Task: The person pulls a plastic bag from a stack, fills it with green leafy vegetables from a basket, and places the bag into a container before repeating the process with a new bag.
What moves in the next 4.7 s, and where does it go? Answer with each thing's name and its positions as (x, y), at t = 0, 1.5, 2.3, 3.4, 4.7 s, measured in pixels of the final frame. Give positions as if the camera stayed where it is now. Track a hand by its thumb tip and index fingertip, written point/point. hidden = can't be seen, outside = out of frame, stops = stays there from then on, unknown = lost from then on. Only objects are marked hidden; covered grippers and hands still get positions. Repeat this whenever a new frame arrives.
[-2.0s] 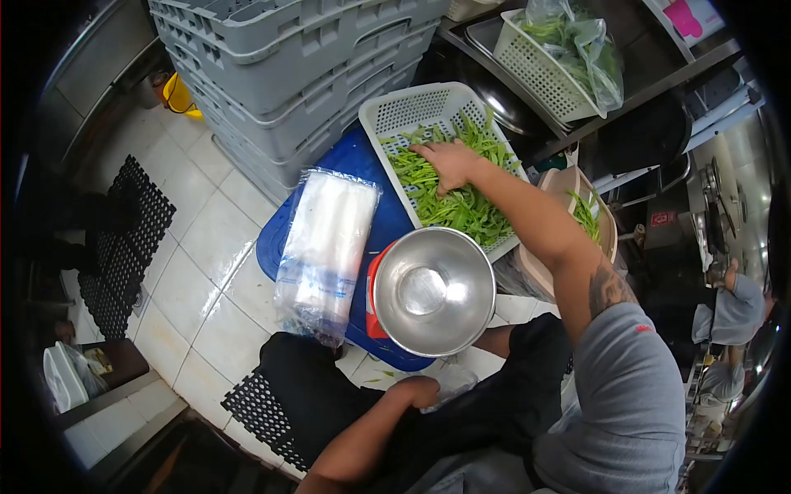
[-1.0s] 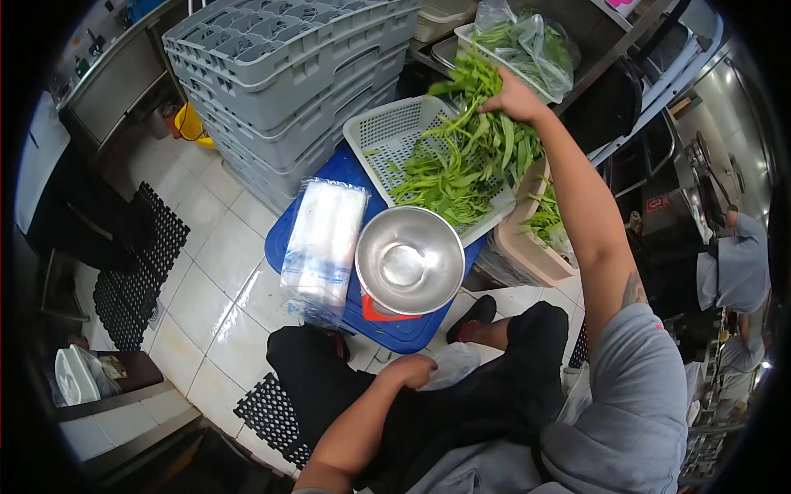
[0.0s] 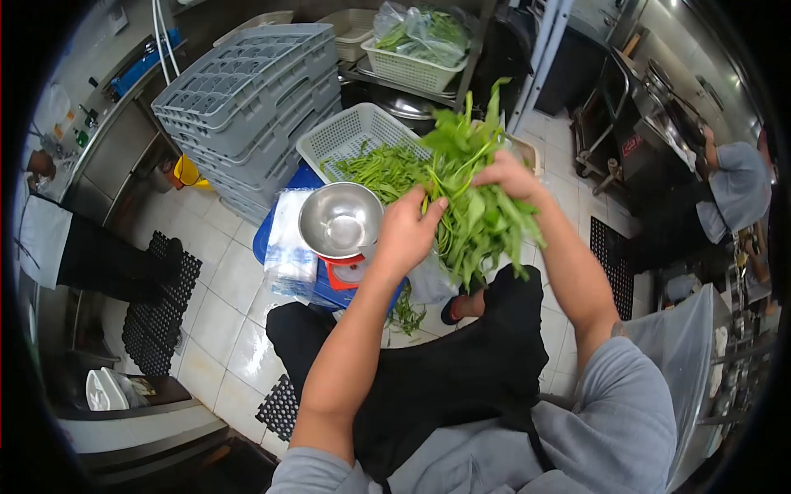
bunch of leafy greens: (477, 195) (479, 295) (493, 319) (460, 307) (483, 293)
clear plastic bag: (430, 282) (390, 345) (472, 239) (475, 228) (486, 215)
left hand: (444, 203)/(427, 193) (359, 382)/(357, 375) (485, 239)/(481, 239) (471, 259)/(467, 251) (463, 240)/(456, 235)
right hand: (473, 181)/(458, 158) (494, 256)/(478, 258) (484, 281)/(468, 273) (455, 258)/(447, 250) (489, 254)/(471, 252)

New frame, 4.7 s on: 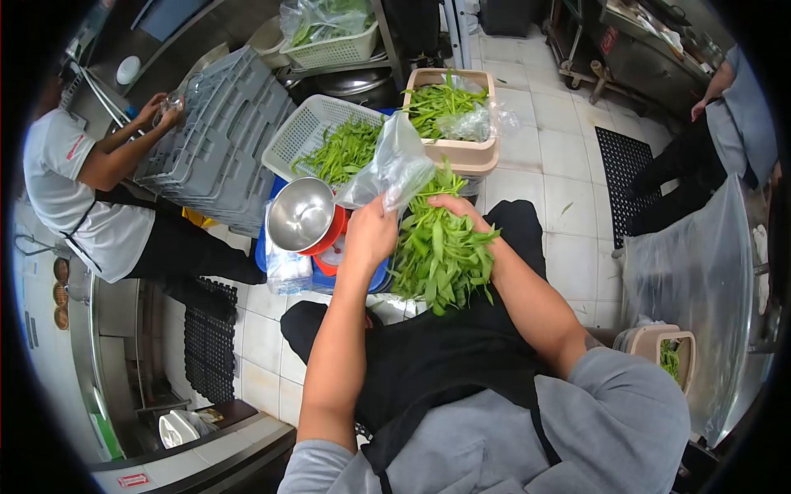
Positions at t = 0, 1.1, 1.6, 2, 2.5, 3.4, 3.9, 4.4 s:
bunch of leafy greens: (441, 245) (416, 241) (407, 222) (417, 227) (431, 272) (435, 271) (390, 228) (402, 294)
clear plastic bag: (393, 168) (388, 182) (390, 209) (418, 224) (429, 260) (433, 259) (390, 219) (408, 283)
left hand: (393, 198)/(393, 194) (380, 248)/(375, 263) (415, 246)/(407, 265) (453, 254)/(435, 266) (417, 250)/(413, 261) (422, 238)/(429, 248) (414, 229)/(399, 236) (392, 306)/(384, 305)
right hand: (432, 203)/(418, 206) (423, 196)/(406, 203) (411, 209)/(401, 212) (411, 210)/(402, 214) (418, 242)/(415, 249) (431, 242)/(430, 257) (410, 230)/(410, 227) (462, 279)/(458, 278)

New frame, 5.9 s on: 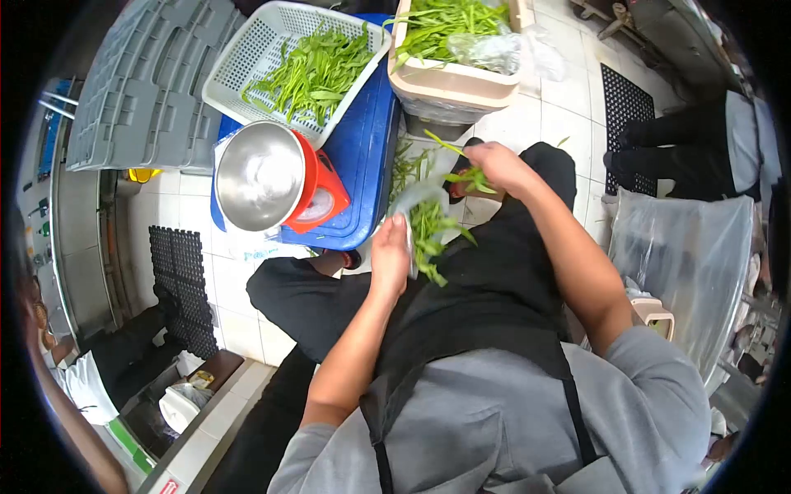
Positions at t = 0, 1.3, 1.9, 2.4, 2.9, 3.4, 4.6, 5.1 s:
bunch of leafy greens: (428, 232) (397, 239) (418, 230) (447, 233) (429, 207) (217, 190) (239, 194) (210, 188)
clear plastic bag: (420, 216) (397, 238) (420, 234) (450, 240) (402, 196) (204, 203) (225, 217) (180, 209)
left hand: (398, 218)/(411, 218) (358, 220)/(377, 224) (364, 262)/(358, 255) (412, 239)/(405, 231) (362, 248)/(365, 227) (149, 257)/(160, 218) (191, 320)/(211, 281) (155, 249)/(161, 225)
right hand: (469, 154)/(471, 170) (424, 243)/(413, 227) (476, 203)/(468, 195) (484, 216)/(471, 207) (525, 234)/(487, 179) (432, 186)/(430, 188) (438, 187)/(441, 187) (419, 185)/(421, 173)

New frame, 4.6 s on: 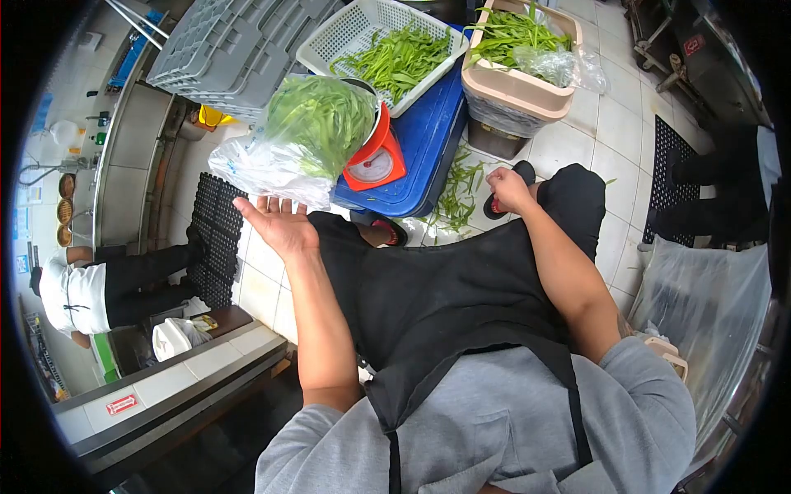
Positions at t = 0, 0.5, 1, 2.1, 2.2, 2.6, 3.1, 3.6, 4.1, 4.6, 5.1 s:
bunch of leafy greens: (319, 121) (304, 97) (437, 132) outside outside outside outside hidden hidden hidden hidden
clear plastic bag: (300, 136) (273, 104) (447, 100) outside outside outside outside outside hidden hidden hidden
clear plastic bag: hidden hidden hidden hidden hidden hidden hidden hidden hidden (300, 164) (259, 185)
left hand: (237, 203)/(263, 194) (243, 118)/(257, 102) (449, 167)/(442, 138) (420, 222)/(422, 219) (419, 224)/(422, 220) (419, 222)/(421, 218) (419, 220)/(419, 217) (299, 201)/(303, 196) (317, 180)/(322, 188) (295, 178)/(299, 184) (235, 200)/(241, 207)
right hand: (487, 178)/(490, 181) (472, 162)/(476, 155) (488, 124)/(484, 105) outside outside outside outside (461, 169)/(458, 168) (466, 202)/(466, 200) stops

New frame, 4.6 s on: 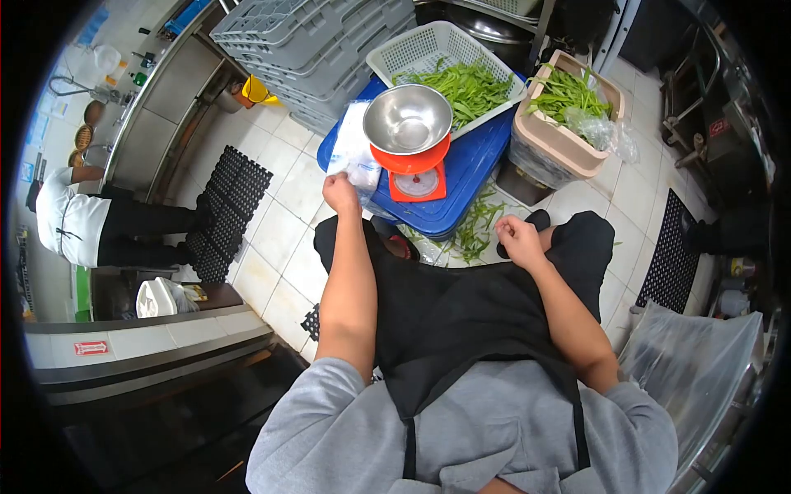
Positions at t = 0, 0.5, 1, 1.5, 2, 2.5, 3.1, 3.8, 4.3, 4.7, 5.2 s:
clear plastic bag: (351, 161) (318, 167) (421, 231) (531, 231) (526, 177) (570, 205) (549, 213) (509, 230) (490, 234) (481, 237) (480, 193)
left hand: (342, 173)/(345, 180) (289, 174)/(294, 183) (349, 240)/(388, 210) (486, 272)/(489, 272) (494, 212)/(507, 222) (498, 207)/(505, 202) (516, 252)/(509, 242) (480, 245)/(470, 245) (456, 222)/(459, 213) (472, 207)/(471, 205) (437, 213)/(441, 198)
right hand: (500, 230)/(499, 227) (497, 230)/(496, 228) (473, 215)/(464, 175) (556, 169)/(552, 168) (533, 264)/(545, 242) (526, 245)/(523, 261) (511, 233)/(509, 249) (536, 210)/(537, 212) (535, 216)/(529, 224) (493, 241)/(486, 233) (527, 207)/(520, 194)

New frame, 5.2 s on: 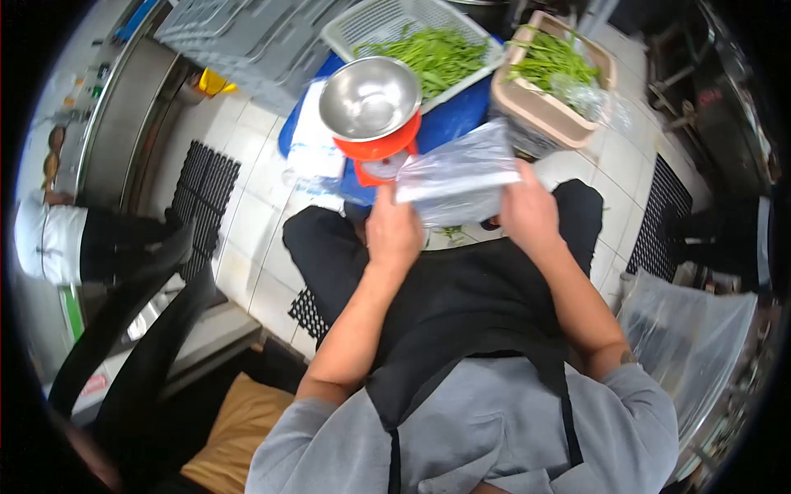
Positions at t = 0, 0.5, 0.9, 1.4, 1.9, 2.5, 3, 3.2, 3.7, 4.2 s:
clear plastic bag: (457, 179) (454, 230) (455, 228) (453, 218) (459, 226) (481, 174) (505, 118) (550, 117) (528, 125) (498, 98)
bunch of leafy greens: (433, 57) (433, 57) (433, 57) (428, 63) (425, 41) (510, 51) (555, 202) (544, 202) (515, 214) (506, 204)
left hand: (409, 206)/(412, 188) (415, 249)/(426, 241) (420, 258)/(429, 259) (419, 250)/(428, 250) (421, 255)/(432, 255) (442, 217)/(453, 188) (482, 166)/(484, 130) (492, 165)/(508, 129) (502, 175)/(535, 150) (502, 163)/(515, 145)
right hand: (512, 192)/(504, 177) (482, 119)/(474, 101) (392, 38)/(390, 27) (435, 86)/(389, 61) (416, 38)/(402, 15) (502, 32)/(495, 23) (564, 181)/(559, 171) (549, 191)/(540, 185) (509, 179)/(500, 155) (499, 154)/(492, 137)

